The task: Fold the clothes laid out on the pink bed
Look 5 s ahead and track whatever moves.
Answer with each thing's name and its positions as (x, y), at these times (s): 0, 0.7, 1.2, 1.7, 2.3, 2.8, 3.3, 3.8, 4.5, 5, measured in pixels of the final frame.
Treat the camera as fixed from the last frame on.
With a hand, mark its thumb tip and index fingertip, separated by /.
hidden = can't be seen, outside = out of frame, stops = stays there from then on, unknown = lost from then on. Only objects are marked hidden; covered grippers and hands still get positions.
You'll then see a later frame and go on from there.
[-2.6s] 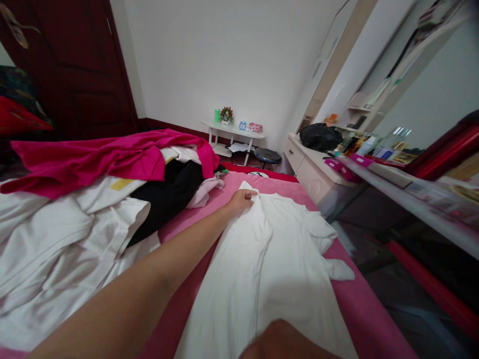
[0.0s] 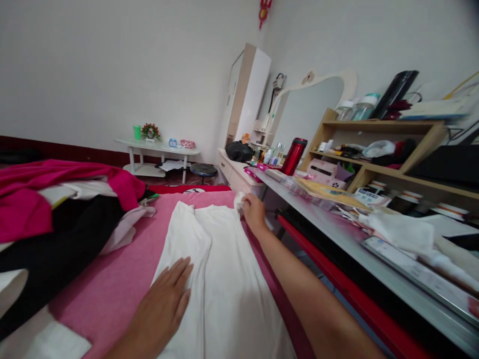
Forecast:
white long-sleeved shirt: (213, 279) (206, 288) (196, 292) (186, 281) (188, 274) (186, 280) (184, 254) (186, 237) (190, 234) (190, 235)
left hand: (187, 290)/(194, 266) (171, 260)/(174, 239) (170, 223)/(163, 230) (174, 196)/(174, 198) (161, 212)/(151, 216) (139, 240)/(141, 233) (216, 314)/(228, 304) (202, 270)/(205, 254) (201, 267)/(200, 249) (200, 269)/(200, 252)
right hand: (242, 205)/(238, 203) (262, 297)/(260, 267) (253, 314)/(247, 290) outside (185, 230)/(191, 219) (192, 223)/(195, 216) (201, 219)/(208, 209) (201, 222)/(202, 215) (197, 214)/(201, 207) (201, 219)/(202, 212)

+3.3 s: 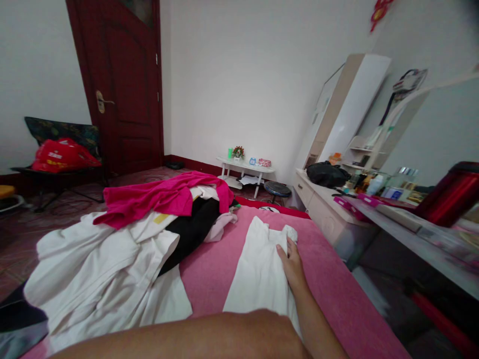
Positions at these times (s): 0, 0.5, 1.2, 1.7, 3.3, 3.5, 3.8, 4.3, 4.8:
white long-sleeved shirt: (262, 276) (264, 258) (266, 256) (266, 257) outside (269, 328) (266, 313) (257, 284) (257, 284)
left hand: outside (280, 308)/(284, 290) (279, 303)/(278, 280) (279, 305)/(278, 284) outside (249, 282)/(247, 301) (246, 251)/(244, 257) (297, 345)/(306, 311) (272, 286)/(278, 272)
right hand: (280, 245)/(287, 235) (279, 248)/(279, 240) (273, 236)/(277, 229) (277, 244)/(278, 235) unknown

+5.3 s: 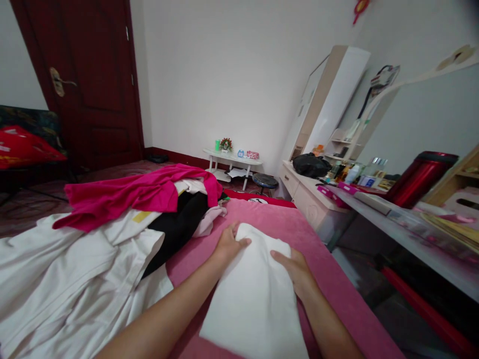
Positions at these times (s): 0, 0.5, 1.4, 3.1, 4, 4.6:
white long-sleeved shirt: (254, 289) (259, 235) (263, 234) hidden (288, 216) (288, 216)
left hand: (253, 239)/(243, 217) (240, 235)/(248, 236) (254, 259)/(264, 257) (248, 261)/(260, 263) (246, 262)/(260, 262) (240, 253)/(251, 252)
right hand: (275, 246)/(279, 239) (286, 250)/(278, 239) (275, 249)/(268, 237) unknown

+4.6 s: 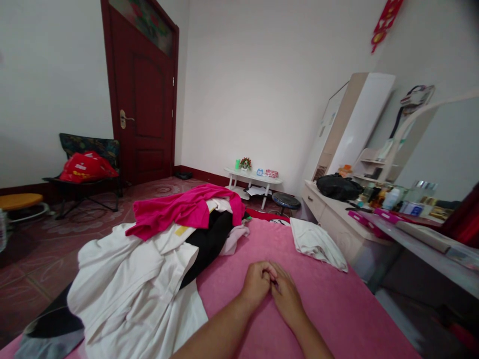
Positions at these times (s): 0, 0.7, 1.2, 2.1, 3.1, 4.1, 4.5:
magenta top with black buttons: (183, 208) (183, 208) (183, 208) (183, 208) (195, 205) (228, 232) (264, 282)
left hand: (265, 278)/(277, 278) (266, 279)/(277, 279) (266, 280)/(277, 280) (265, 281)/(279, 282) (192, 203)/(177, 196) (260, 221)/(255, 219) outside
right hand: (273, 283)/(263, 265) (273, 283)/(264, 266) (273, 282)/(265, 265) (273, 283)/(266, 265) (269, 282)/(264, 272) (278, 272)/(274, 266) (291, 266)/(282, 266)

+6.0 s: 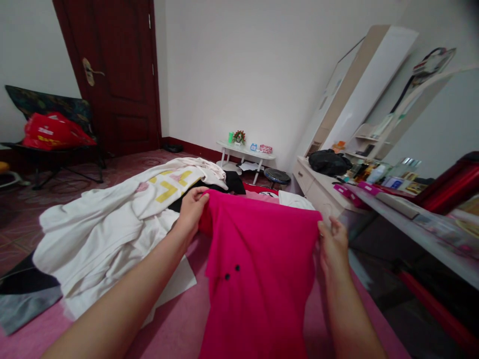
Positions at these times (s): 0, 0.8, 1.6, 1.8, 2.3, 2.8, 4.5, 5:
magenta top with black buttons: (262, 269) (258, 283) (245, 268) (237, 268) (251, 254) (261, 244) hidden (259, 246)
left hand: (214, 197)/(213, 192) (215, 208)/(219, 200) (191, 175)/(192, 169) (184, 171)/(184, 165) unknown
right hand: (320, 223)/(328, 220) (303, 230)/(309, 228) outside/(196, 354) unknown

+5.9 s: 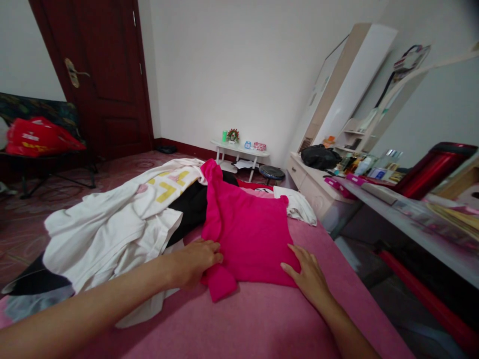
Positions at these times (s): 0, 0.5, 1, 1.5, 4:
magenta top with black buttons: (251, 239) (263, 277) (253, 286) (251, 277) (257, 279)
right hand: (285, 261)/(287, 244) (348, 314)/(340, 293) (315, 289)/(305, 271) (286, 227)/(288, 226) (307, 242)/(315, 236)

